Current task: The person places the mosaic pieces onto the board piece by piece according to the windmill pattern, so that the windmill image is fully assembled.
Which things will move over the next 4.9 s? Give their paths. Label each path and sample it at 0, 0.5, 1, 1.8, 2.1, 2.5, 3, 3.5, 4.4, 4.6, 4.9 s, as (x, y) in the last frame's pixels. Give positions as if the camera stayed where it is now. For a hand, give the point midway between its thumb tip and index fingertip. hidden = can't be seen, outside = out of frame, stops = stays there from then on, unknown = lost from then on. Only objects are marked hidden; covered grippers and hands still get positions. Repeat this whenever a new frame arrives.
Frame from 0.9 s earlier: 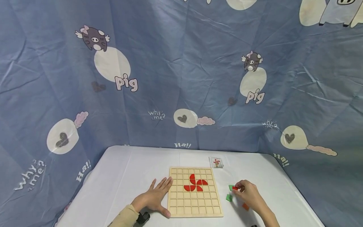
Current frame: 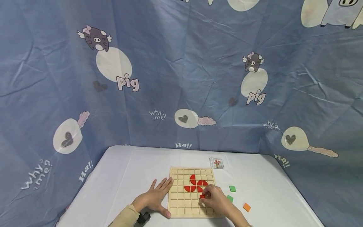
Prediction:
right hand: (197, 198) (196, 199) (196, 196) (195, 195) (195, 195) (195, 196) (195, 195) (209, 186) (228, 189) stops

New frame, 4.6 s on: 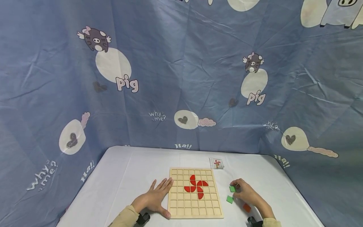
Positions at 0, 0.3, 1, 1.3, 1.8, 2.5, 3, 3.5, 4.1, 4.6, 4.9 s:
green square mosaic piece: (233, 189) (232, 189) (232, 187) (225, 185) (209, 186) (193, 192) (193, 195) stops
right hand: (228, 190) (228, 191) (228, 188) (220, 186) (204, 187) (189, 193) (189, 195) (189, 196) (189, 196) (199, 190) (211, 190)

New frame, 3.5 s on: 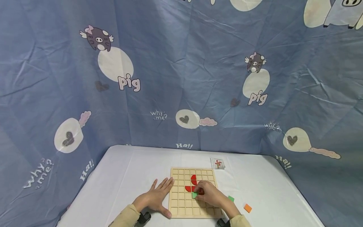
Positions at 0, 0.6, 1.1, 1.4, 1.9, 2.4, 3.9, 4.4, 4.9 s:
orange square mosaic piece: (248, 208) (248, 208) (248, 208) (248, 208) (248, 208) (248, 208) (239, 201) (219, 194) (201, 196)
right hand: (190, 195) (190, 196) (200, 190) (212, 190) (230, 197) (242, 205) (234, 202) (214, 195) (198, 196)

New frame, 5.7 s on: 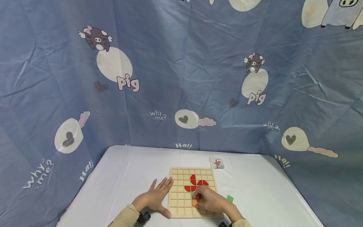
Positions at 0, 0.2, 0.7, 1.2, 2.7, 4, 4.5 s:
green square mosaic piece: (230, 199) (230, 199) (230, 199) hidden (230, 197) (199, 205) hidden
right hand: (190, 203) (190, 202) (191, 202) (202, 195) (224, 198) (194, 206) unknown

